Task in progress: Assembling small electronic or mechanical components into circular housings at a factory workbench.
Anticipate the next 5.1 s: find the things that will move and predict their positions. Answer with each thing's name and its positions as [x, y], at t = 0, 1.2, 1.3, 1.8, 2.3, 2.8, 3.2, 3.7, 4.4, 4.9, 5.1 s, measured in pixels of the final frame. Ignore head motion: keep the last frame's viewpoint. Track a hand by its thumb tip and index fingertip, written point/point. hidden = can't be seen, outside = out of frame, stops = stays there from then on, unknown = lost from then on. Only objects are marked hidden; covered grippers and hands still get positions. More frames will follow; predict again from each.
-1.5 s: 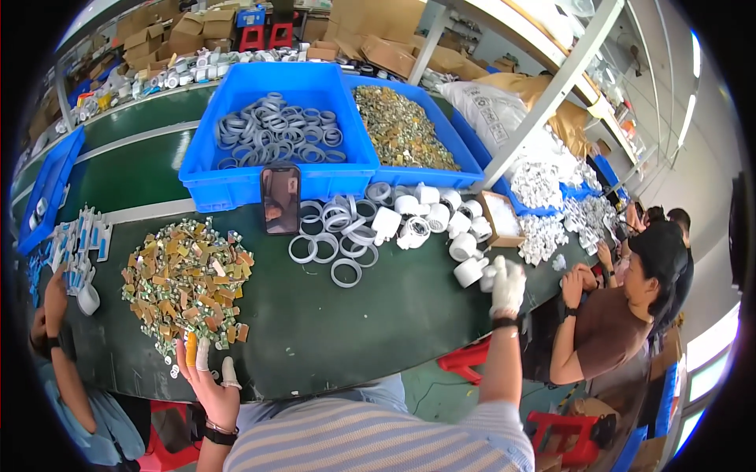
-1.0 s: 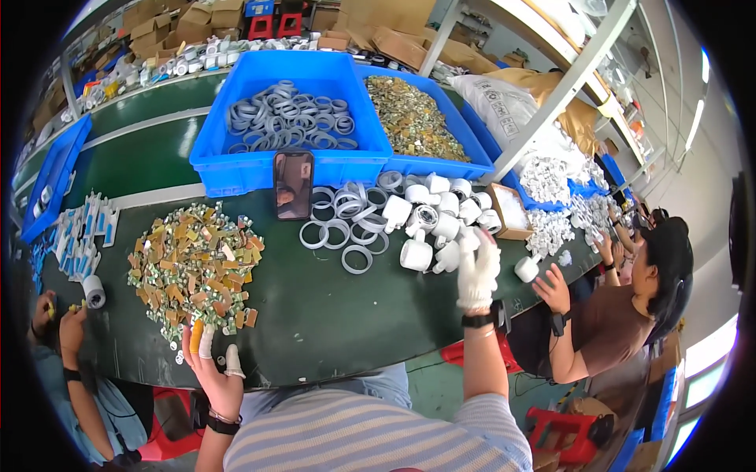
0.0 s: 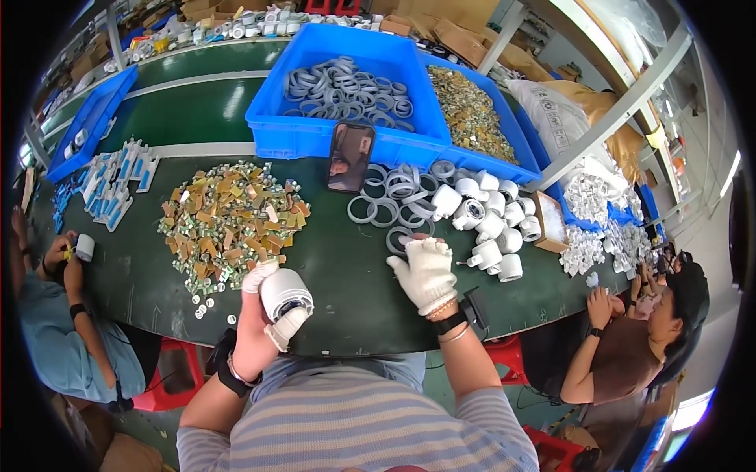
white cylindrical housing: [286, 295] [311, 299] [313, 299] [324, 292] [325, 300] [324, 301] [326, 303] [321, 304] [370, 310] [390, 299] [391, 298]
gray plastic ring: [419, 242] [339, 325] [336, 322] [334, 310] [333, 319] [333, 321] [334, 321] [332, 319] [381, 312] [388, 296] [390, 297]
left hand: [306, 317]/[272, 265] [314, 297]/[305, 273] [316, 298]/[309, 274] [337, 339]/[313, 264] [340, 347]/[316, 274] [340, 351]/[317, 275] [341, 352]/[319, 277] [341, 345]/[320, 279] [298, 331]/[299, 295] [244, 290]/[248, 277] [282, 309]/[283, 294]
right hand: [394, 259]/[406, 244] [364, 332]/[356, 325] [358, 328]/[351, 323] [353, 317]/[349, 303] [350, 324]/[349, 306] [350, 326]/[348, 310] [354, 323]/[348, 309] [349, 324]/[349, 303] [367, 291]/[371, 290] [386, 324]/[388, 315] [379, 331]/[381, 324]

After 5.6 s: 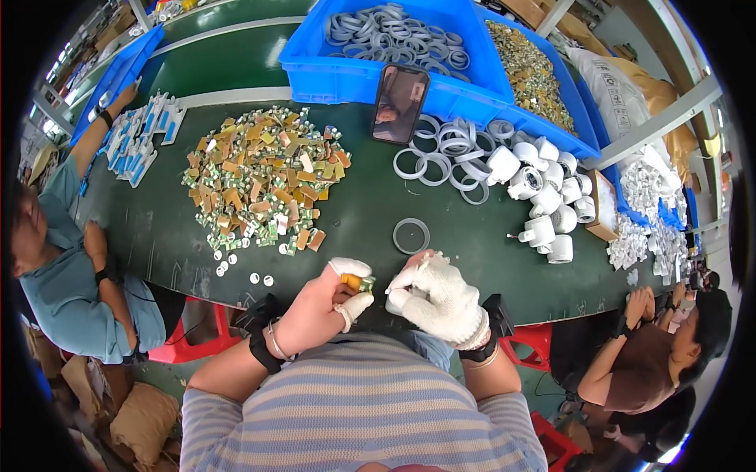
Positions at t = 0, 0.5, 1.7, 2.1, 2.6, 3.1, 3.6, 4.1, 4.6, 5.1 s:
white cylindrical housing: [413, 287] [402, 285] [374, 289] [176, 239] [99, 204] stops
white cylindrical housing: [539, 231] [539, 231] [539, 231] [539, 231] [518, 234] [372, 308] [328, 311] [345, 306] [353, 270] [360, 270]
gray plastic ring: [411, 236] [411, 236] [411, 236] [411, 236] [411, 236] [411, 236] [374, 295] [376, 272] [366, 296] [365, 295]
small green circuit board: [365, 284] [373, 295] [368, 300] hidden hidden hidden hidden hidden hidden hidden
left hand: [363, 300]/[365, 269] [359, 306]/[370, 286] [360, 308]/[365, 293] [158, 232]/[156, 213] [296, 269]/[291, 246] [349, 286]/[379, 263] [332, 326]/[352, 281] [336, 321]/[362, 273] [327, 265]/[346, 236] [365, 328]/[341, 237]
right hand: [397, 295]/[395, 292] [387, 297]/[391, 294] [375, 303]/[380, 296] [393, 304]/[393, 284] [508, 239]/[529, 228] [381, 321]/[390, 261] [408, 299]/[395, 296] [376, 312]/[378, 289] [396, 298]/[388, 283] [394, 301]/[392, 284]

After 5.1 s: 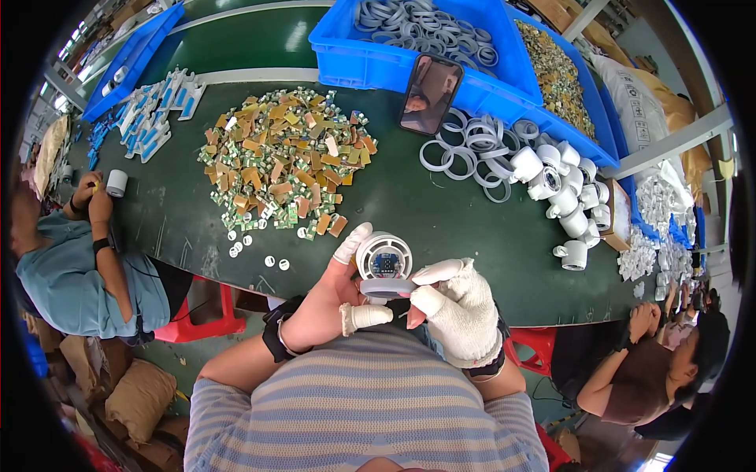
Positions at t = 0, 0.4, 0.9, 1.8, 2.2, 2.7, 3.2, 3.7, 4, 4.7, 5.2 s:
white cylindrical housing: [384, 260] [379, 257] [382, 278] [454, 263] [461, 258] [437, 278] [432, 281] [417, 275] [405, 279] [183, 155] [138, 128]
white cylindrical housing: [573, 255] [573, 255] [573, 255] [573, 255] [573, 255] [573, 255] [573, 255] [573, 255] [573, 255] [573, 255] [546, 245]
gray plastic ring: [389, 287] [390, 285] [396, 291] [452, 255] [453, 253] hidden hidden hidden hidden hidden hidden
small green circuit board: hidden hidden hidden [297, 227] [346, 262] [393, 274] [393, 289] [392, 292] [387, 296] hidden hidden
left hand: [384, 320]/[365, 225] [383, 317]/[361, 224] [392, 319]/[390, 252] [304, 241]/[299, 226] [341, 265]/[337, 249] [382, 284]/[378, 264] [381, 300]/[384, 283] [380, 301]/[386, 286] [380, 304]/[387, 288] [186, 191]/[160, 157] [368, 278]/[363, 228]
right hand: [418, 294]/[417, 277] [421, 292]/[420, 274] [393, 285]/[411, 242] [457, 269]/[462, 260] [432, 286]/[433, 280] [412, 286]/[413, 279] [409, 296]/[409, 294] [402, 298]/[410, 290] [395, 303]/[403, 293] [472, 276]/[482, 260] [528, 246]/[559, 245]

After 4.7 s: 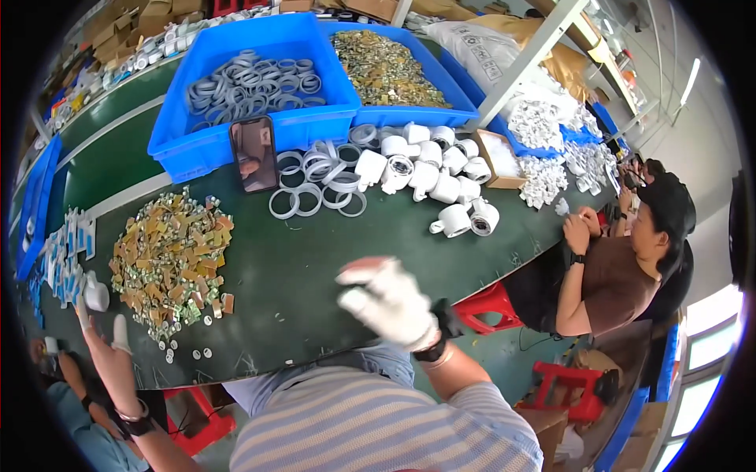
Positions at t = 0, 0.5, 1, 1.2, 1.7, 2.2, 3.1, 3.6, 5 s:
white cylindrical housing: [96, 294] [66, 335] stops
white cylindrical housing: [454, 221] [426, 230] [254, 331] [251, 344] [270, 328] [234, 316] [272, 311] [292, 335] [319, 336]
gray plastic ring: [283, 204] [283, 204] [289, 204] [300, 231] [293, 302] [282, 298] [282, 329] hidden hidden
left hand: [114, 320]/[85, 298] [274, 336]/[248, 296] [246, 328]/[248, 301] [259, 347]/[246, 309] [274, 349]/[279, 306] [245, 328]/[228, 287] [298, 356]/[255, 286] [320, 365]/[302, 315] [284, 338]/[282, 320]
right hand: [355, 295]/[357, 278] [410, 240]/[442, 223] [289, 226]/[291, 209] [308, 244]/[307, 229] [328, 284]/[295, 280] [305, 323]/[292, 305] [307, 332]/[298, 313] [288, 353]/[282, 312] [316, 327]/[315, 320]

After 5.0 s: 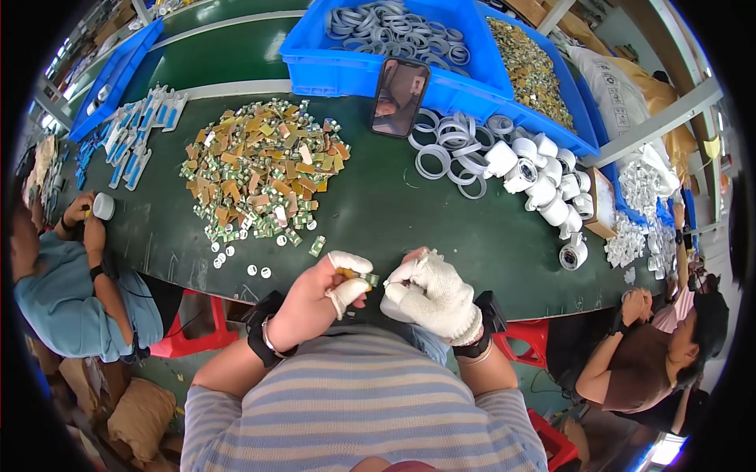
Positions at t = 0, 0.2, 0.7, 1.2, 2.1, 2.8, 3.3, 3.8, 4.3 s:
white cylindrical housing: [402, 300] [406, 286] [400, 288] [397, 287] [392, 286] [389, 274] [391, 275] [379, 289] [146, 174]
small green circuit board: [370, 280] [374, 288] [374, 299] [376, 299] [373, 300] [373, 284] [378, 292] [375, 289] hidden
left hand: [356, 288]/[362, 269] [363, 296]/[366, 277] [367, 310]/[370, 292] [369, 309]/[371, 291] [366, 305]/[370, 293] [363, 290]/[366, 279] [366, 299]/[367, 287] [363, 300]/[365, 280] [156, 200]/[143, 181]
right hand: [398, 289]/[401, 282] [391, 294]/[394, 295] [392, 303]/[392, 299] [394, 306]/[394, 300] [378, 305]/[384, 299] [380, 291]/[383, 289] [386, 297]/[390, 291] [381, 301]/[385, 286] [461, 256]/[471, 241]

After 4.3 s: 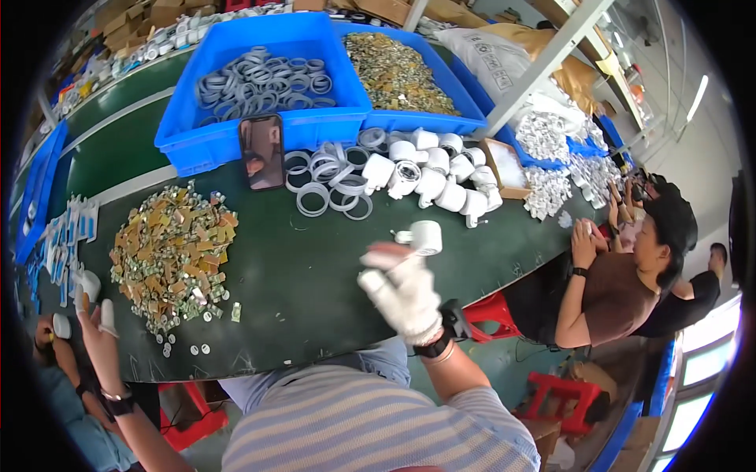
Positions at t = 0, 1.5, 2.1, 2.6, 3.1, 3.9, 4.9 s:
white cylindrical housing: [86, 287] [61, 323] stops
white cylindrical housing: [424, 237] [257, 336] [270, 342] [252, 336] [245, 313] [257, 318] [271, 343]
gray plastic ring: hidden [311, 298] [314, 326] [288, 309] [286, 326] [289, 333] [340, 301]
left hand: [103, 306]/[88, 291] [295, 353]/[282, 303] [287, 360]/[297, 322] [273, 353]/[281, 314] [260, 342]/[257, 288] [301, 364]/[260, 289] [314, 368]/[299, 319]
right hand: [367, 278]/[371, 261] [339, 307]/[325, 306] [312, 303]/[303, 311] [317, 321]/[303, 306] [303, 335]/[293, 325] [312, 333]/[295, 321] [283, 355]/[278, 313]

